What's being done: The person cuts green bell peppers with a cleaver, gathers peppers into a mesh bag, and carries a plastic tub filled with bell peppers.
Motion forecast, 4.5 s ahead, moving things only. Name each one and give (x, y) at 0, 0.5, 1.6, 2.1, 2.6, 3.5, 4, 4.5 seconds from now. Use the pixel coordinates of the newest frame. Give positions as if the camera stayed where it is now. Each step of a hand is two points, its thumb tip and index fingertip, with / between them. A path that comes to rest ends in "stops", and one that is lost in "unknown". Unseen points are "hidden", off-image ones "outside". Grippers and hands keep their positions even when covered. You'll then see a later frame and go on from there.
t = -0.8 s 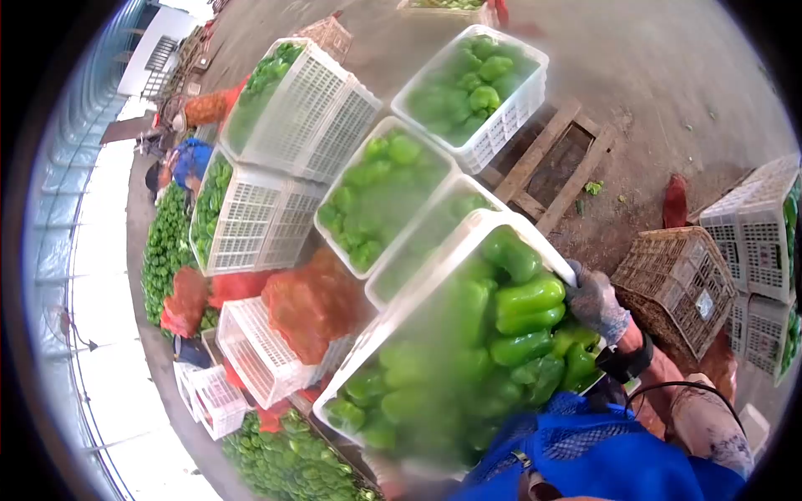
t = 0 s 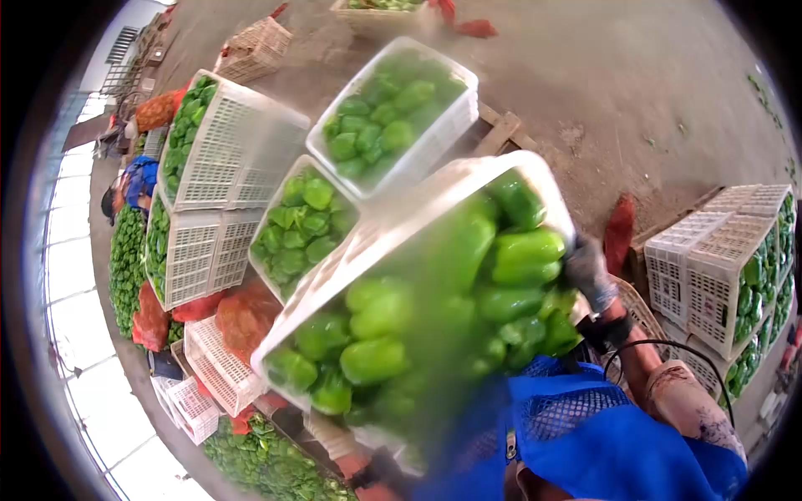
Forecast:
white plastic crate of green bell peppers: (420, 307) (550, 217) (484, 178) (465, 185) (465, 192) (466, 168) (444, 155) (444, 155)
left hand: (324, 394)/(319, 386) (444, 232)/(445, 229) (516, 245)/(501, 245) (492, 254)/(498, 263) (496, 241)/(495, 246) (501, 119)/(501, 123) (467, 107)/(471, 110) (462, 103)/(466, 104)
right hand: (554, 243)/(553, 229) (666, 199)/(661, 198) (539, 120)/(547, 125) (519, 117)/(523, 122) (520, 133)/(520, 124) (457, 52)/(450, 50) (440, 50)/(434, 52) (439, 49)/(434, 52)

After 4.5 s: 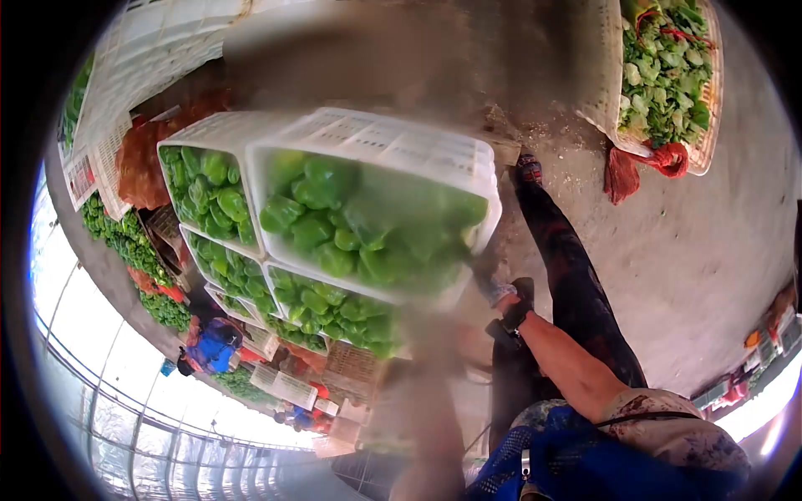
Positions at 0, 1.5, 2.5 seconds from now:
white plastic crate of green bell peppers: (338, 313) (373, 322) (365, 331)
left hand: (407, 303)/(409, 304) (427, 330)/(414, 326) (434, 363)/(431, 356)
right hand: (479, 265)/(478, 248) (462, 277)/(463, 278) (463, 346)/(458, 335)

